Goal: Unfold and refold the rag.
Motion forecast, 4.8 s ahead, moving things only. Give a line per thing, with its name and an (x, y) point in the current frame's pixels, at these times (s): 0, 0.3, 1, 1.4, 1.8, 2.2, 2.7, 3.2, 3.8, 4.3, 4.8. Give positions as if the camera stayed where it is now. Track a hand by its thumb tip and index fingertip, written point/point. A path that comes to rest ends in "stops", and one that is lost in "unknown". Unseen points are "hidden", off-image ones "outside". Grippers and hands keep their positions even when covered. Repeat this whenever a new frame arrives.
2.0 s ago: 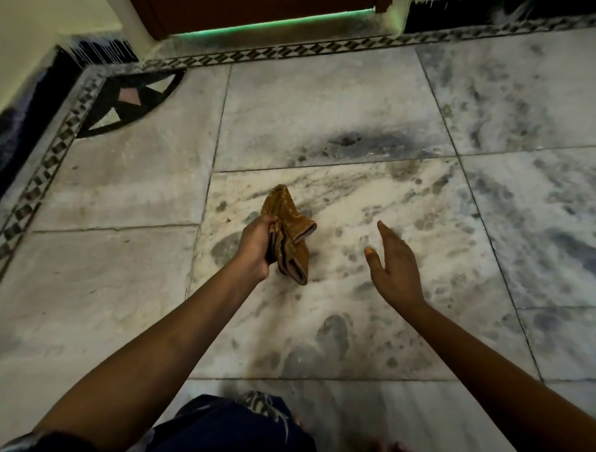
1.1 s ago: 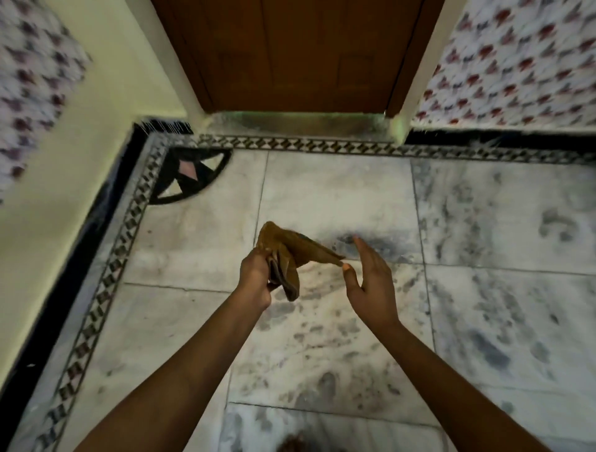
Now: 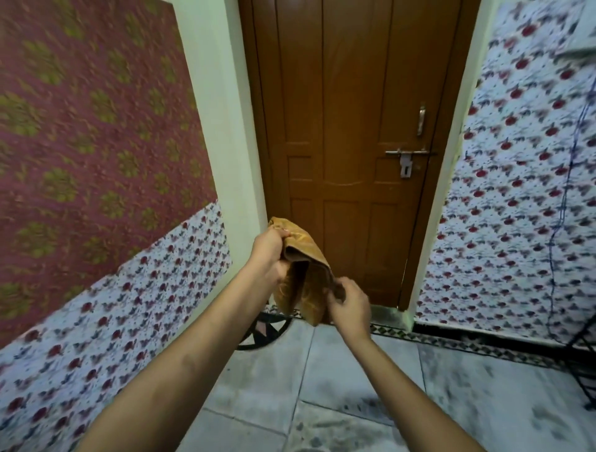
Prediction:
brown patterned rag: (303, 272) (301, 290) (330, 288) (334, 283) (354, 272) (346, 308) (336, 294) (338, 304) (344, 329) (337, 334) (334, 332)
left hand: (288, 235)/(293, 230) (275, 250)/(263, 221) (292, 239)/(294, 239) (309, 190)/(309, 198) (314, 214)/(327, 213) (302, 244)/(314, 235) (295, 238)/(292, 233) (284, 237)/(284, 241) (339, 270)/(338, 269) (352, 282)/(349, 271) (329, 266)/(337, 270)
right hand: (323, 286)/(327, 283) (353, 257)/(351, 254) (372, 244)/(382, 238) (388, 262)/(388, 246) (425, 244)/(414, 242) (409, 255)/(401, 251) (399, 263)/(397, 263) (403, 267)/(393, 252) (355, 273)/(355, 265) (354, 278)/(357, 270) (361, 269)/(366, 258)

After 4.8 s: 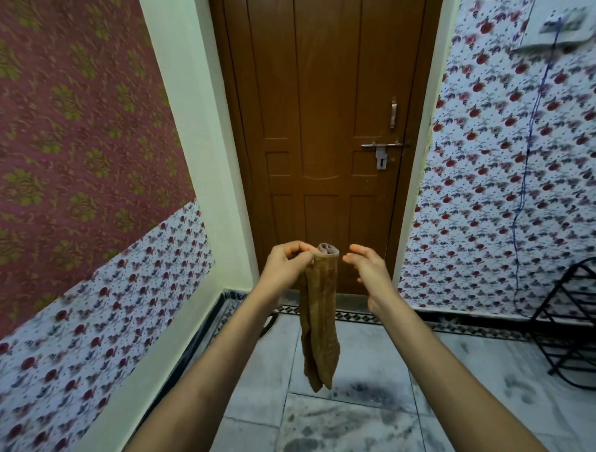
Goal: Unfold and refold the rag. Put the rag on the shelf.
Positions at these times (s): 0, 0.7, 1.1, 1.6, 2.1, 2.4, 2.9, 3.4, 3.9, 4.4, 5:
brown patterned rag: (320, 315) (342, 297) (323, 302) (313, 241) (315, 303) (327, 306) (322, 288) (320, 316) (327, 321) (461, 325) outside
left hand: (312, 253)/(321, 255) (331, 261)/(320, 258) (338, 237)/(341, 238) (270, 182)/(277, 185) (305, 272)/(315, 271) (330, 270)/(332, 271) (303, 266)/(311, 270) (302, 296)/(302, 295) (308, 303)/(308, 300) (440, 307)/(435, 307) outside/(582, 296)
right hand: (343, 255)/(347, 245) (327, 243)/(322, 239) (331, 267)/(332, 255) (365, 277)/(353, 268) (324, 276)/(328, 276) (335, 255)/(321, 268) (334, 273)/(328, 287) (333, 296)/(332, 306) (345, 302)/(342, 310) (481, 303)/(473, 308) outside

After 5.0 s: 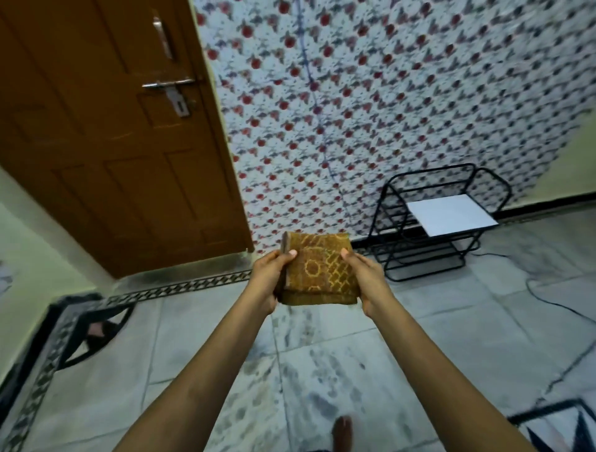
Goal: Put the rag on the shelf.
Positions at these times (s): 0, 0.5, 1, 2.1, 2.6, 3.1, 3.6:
brown patterned rag: (318, 269) (416, 201) (485, 168) (487, 153) (460, 192) (443, 207) (444, 206)
left hand: (297, 251)/(296, 250) (400, 188)/(398, 189) (469, 158)/(462, 162) (474, 147)/(467, 150) (450, 188)/(447, 189) (434, 207)/(429, 207) (440, 209)/(432, 203)
right hand: (339, 249)/(336, 253) (437, 186)/(433, 189) (506, 152)/(498, 157) (498, 143)/(492, 147) (469, 189)/(464, 188) (453, 207)/(449, 203) (454, 209)/(448, 204)

